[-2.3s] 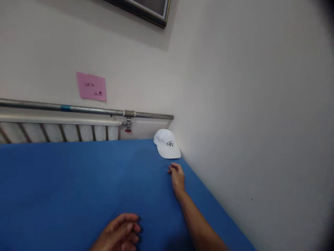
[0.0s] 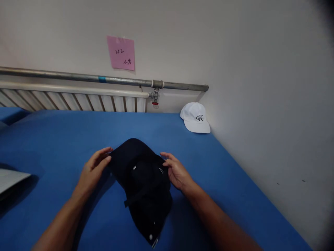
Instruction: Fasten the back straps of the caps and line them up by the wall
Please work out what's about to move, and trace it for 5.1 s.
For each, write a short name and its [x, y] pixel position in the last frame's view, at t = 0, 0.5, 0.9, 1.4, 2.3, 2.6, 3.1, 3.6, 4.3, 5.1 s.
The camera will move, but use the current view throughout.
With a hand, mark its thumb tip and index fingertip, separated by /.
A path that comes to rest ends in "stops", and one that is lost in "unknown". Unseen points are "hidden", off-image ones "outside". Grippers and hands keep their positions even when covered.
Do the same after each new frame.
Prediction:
navy cap with white lettering: [143, 183] [152, 168] [144, 171] [147, 163] stops
left hand: [110, 154]/[111, 147] [125, 170]/[132, 162] [120, 166]/[127, 160] [123, 188]/[139, 185] [131, 185]/[135, 185] [129, 180]/[131, 183] [129, 181]/[129, 187] [131, 182]/[129, 189] stops
right hand: [164, 164]/[161, 153] [168, 156]/[170, 150] [163, 162]/[164, 154] [147, 183]/[145, 177] [148, 173]/[144, 175] [146, 179]/[143, 184] [141, 184]/[140, 189] [140, 186]/[139, 191] stops

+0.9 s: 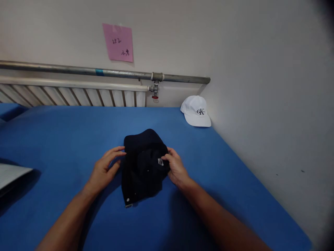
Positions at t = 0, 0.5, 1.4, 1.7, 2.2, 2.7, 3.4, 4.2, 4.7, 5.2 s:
navy cap with white lettering: [145, 165] [147, 157] stops
left hand: [121, 160]/[127, 154] [124, 181]/[140, 178] [132, 178]/[136, 177] [130, 173]/[132, 176] [130, 173]/[130, 179] [132, 175]/[130, 181] [132, 177]/[132, 182] [133, 176]/[132, 182] [135, 177]/[133, 183] [138, 180]/[133, 187]
right hand: [164, 156]/[164, 148] [147, 175]/[145, 170] [149, 166]/[145, 168] [146, 171]/[144, 177] [142, 177]/[141, 182] [141, 179]/[140, 183] [141, 181]/[140, 184] [141, 180]/[141, 183] [142, 183]/[141, 177] [143, 182]/[141, 177]

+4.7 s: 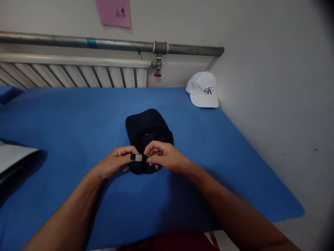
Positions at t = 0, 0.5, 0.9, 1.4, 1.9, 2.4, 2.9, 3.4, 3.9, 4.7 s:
left hand: [139, 155]/[137, 161] [142, 158]/[138, 164] [141, 158]/[138, 165] [141, 158]/[140, 163] [135, 149]/[143, 155] [130, 151]/[140, 162] [136, 154]/[139, 159] [137, 157]/[134, 163] [137, 159]/[133, 165] [139, 168]/[134, 170]
right hand: [146, 161]/[145, 156] [148, 160]/[145, 156] [151, 159]/[144, 156] [149, 160]/[146, 158] [150, 158]/[148, 154] [142, 169]/[142, 167] [141, 167]/[141, 163] [140, 163]/[139, 159] [140, 164]/[139, 160] [139, 165]/[147, 167]

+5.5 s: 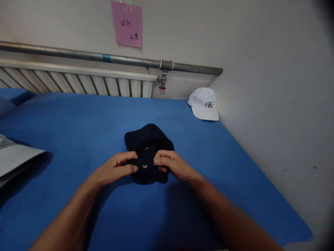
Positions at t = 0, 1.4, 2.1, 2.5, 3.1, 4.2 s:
left hand: [137, 166]/[136, 168] [145, 159]/[149, 158] [146, 160]/[146, 153] [147, 161]/[147, 155] [147, 162]/[147, 157] [147, 162]/[146, 157]
right hand: [153, 160]/[157, 165] [152, 167]/[148, 164] [152, 165]/[154, 169] [149, 165]/[152, 168] [153, 164]/[153, 169] [152, 164]/[153, 166]

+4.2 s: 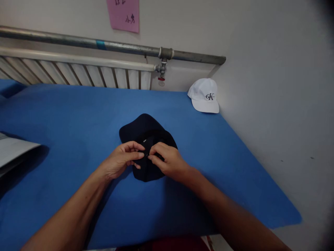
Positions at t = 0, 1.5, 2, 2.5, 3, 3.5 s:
left hand: [145, 154]/[144, 149] [147, 162]/[146, 154] [144, 156]/[142, 151] [144, 157]/[144, 151] [143, 155]/[145, 154] [150, 164]/[146, 168]

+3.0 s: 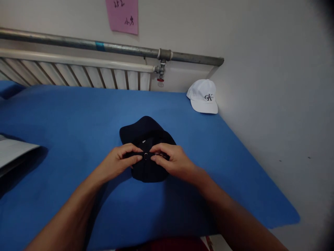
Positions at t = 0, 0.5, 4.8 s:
navy cap with white lettering: [148, 144] [149, 145] [187, 140]
left hand: [142, 156]/[144, 155] [149, 165]/[145, 169] unknown
right hand: [153, 157]/[150, 155] [153, 161]/[150, 160] [195, 122]/[194, 118]

